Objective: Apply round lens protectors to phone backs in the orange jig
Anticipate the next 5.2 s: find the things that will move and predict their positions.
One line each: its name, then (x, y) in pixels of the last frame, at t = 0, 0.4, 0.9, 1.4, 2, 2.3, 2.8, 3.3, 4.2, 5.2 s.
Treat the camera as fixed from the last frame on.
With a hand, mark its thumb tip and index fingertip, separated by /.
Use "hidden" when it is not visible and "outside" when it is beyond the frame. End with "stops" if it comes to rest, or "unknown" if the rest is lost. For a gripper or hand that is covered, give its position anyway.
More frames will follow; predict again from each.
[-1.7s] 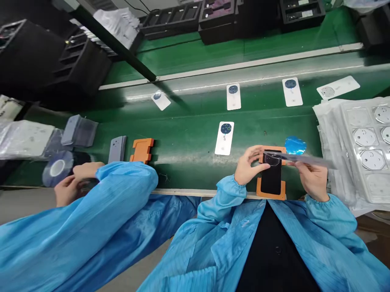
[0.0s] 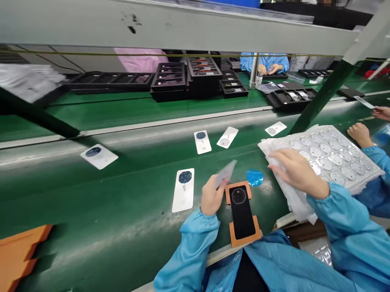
white phone back panel: (224, 174) (209, 177) (201, 185) (203, 189) (234, 188) (236, 186) (240, 184) (237, 187) (246, 206) (244, 208)
round lens protector: hidden (298, 161) (242, 194) stops
left hand: (229, 180)/(233, 177) (215, 179)/(210, 177) (199, 183)/(198, 178) (211, 188)/(208, 187) (233, 191)/(237, 183) (233, 191)/(239, 182) (241, 195)/(240, 183) (240, 193)/(239, 184) (238, 212)/(245, 202) (238, 222)/(242, 210)
right hand: (267, 170)/(263, 167) (296, 164)/(298, 158) (250, 197)/(243, 197) (244, 203)/(242, 201) (241, 187)/(241, 188) (245, 184)/(243, 187) (245, 182)/(242, 184) (245, 182)/(244, 185) (258, 206)/(247, 202) (256, 214)/(245, 201)

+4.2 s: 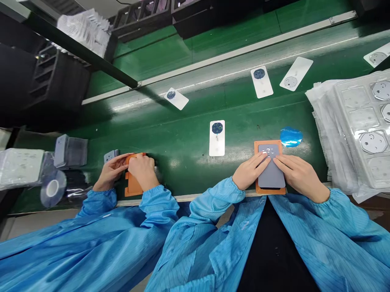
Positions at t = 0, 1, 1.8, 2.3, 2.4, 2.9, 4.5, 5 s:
white phone back panel: (270, 166) (269, 167) (278, 166) (303, 149) (305, 149) (306, 148) (260, 85) (260, 85)
left hand: (262, 168)/(270, 160) (260, 176)/(266, 166) (262, 165)/(259, 144) (292, 162)/(290, 161) (291, 161)/(292, 161) (280, 155)/(278, 156) (257, 129)/(258, 128) (261, 114)/(258, 105)
right hand: (284, 167)/(273, 162) (281, 174)/(271, 160) (285, 167)/(273, 158) (301, 150)/(284, 143) (299, 152)/(281, 144) (292, 156)/(294, 143) unknown

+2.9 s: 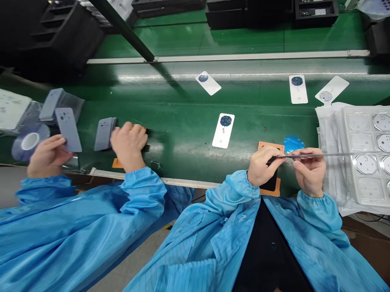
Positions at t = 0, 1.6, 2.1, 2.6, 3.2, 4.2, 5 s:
white phone back panel: (311, 156) (275, 94) stops
white phone back panel: (298, 89) hidden hidden hidden (240, 94) (232, 128) (253, 133)
round lens protector: hidden hidden hidden hidden (385, 144) (270, 156) (272, 155)
left hand: (286, 158)/(283, 158) (264, 132)/(265, 132) (270, 119)/(269, 111) (268, 111)/(267, 98) (253, 108)/(248, 107) (237, 135)/(235, 136) (256, 140)/(254, 139)

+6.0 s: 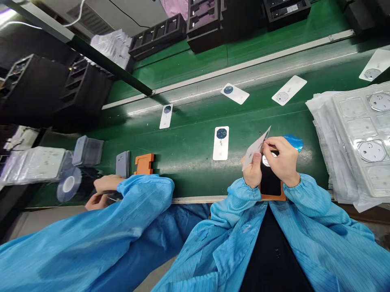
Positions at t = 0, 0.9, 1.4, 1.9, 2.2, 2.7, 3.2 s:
white phone back panel: (256, 148) (273, 171) (272, 172) (273, 175) (273, 177) (291, 165) (313, 157)
right hand: (268, 145)/(264, 146) (289, 167)/(281, 161) (284, 170)/(274, 165) (281, 173)/(269, 159) (285, 181)/(271, 165) (292, 171)/(284, 165) (303, 160)/(304, 159)

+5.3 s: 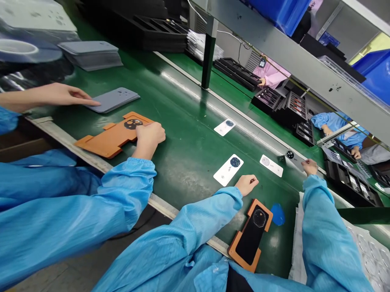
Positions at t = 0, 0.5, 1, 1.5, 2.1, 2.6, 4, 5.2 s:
white phone back panel: (296, 160) (279, 199) (261, 189) (247, 185) (255, 190) (273, 208) (260, 193) (250, 238)
round lens protector: hidden hidden (328, 258) (270, 222) (260, 219) (271, 221) (271, 221) hidden
left hand: (257, 181)/(256, 185) (269, 203)/(268, 203) (257, 193)/(250, 183) (247, 186)/(239, 179) (255, 193)/(248, 189) (269, 210)/(267, 208) (259, 195)/(256, 190) (245, 227)/(255, 220)
right hand: (295, 153)/(296, 155) (326, 233)/(324, 222) (324, 260)/(329, 258) (277, 235)/(273, 227) (261, 230)/(258, 224) (278, 213)/(276, 212) (286, 228)/(284, 232) (263, 238)/(260, 221)

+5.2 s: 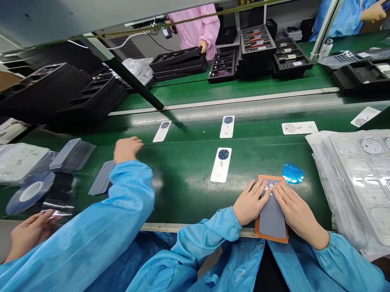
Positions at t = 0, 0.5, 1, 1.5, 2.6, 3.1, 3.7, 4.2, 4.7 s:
white phone back panel: (272, 209) (272, 208) (307, 182) (281, 146) (292, 125) stops
white phone back panel: (227, 127) (227, 127) (227, 127) (227, 127) hidden hidden (251, 110) (231, 149) (249, 173)
round lens protector: hidden hidden hidden (268, 156) (283, 126) stops
round lens protector: hidden hidden hidden hidden (371, 145) outside (314, 202) (272, 189) (271, 189)
left hand: (262, 203)/(269, 191) (260, 214)/(269, 200) (280, 185)/(278, 185) (262, 160)/(254, 153) unknown
right hand: (284, 203)/(272, 190) (284, 212)/(273, 197) (299, 189)/(295, 180) (272, 150)/(274, 144) (375, 147)/(377, 146) outside/(387, 154) (315, 206)/(308, 203) (279, 195)/(269, 189) (275, 198)/(270, 197)

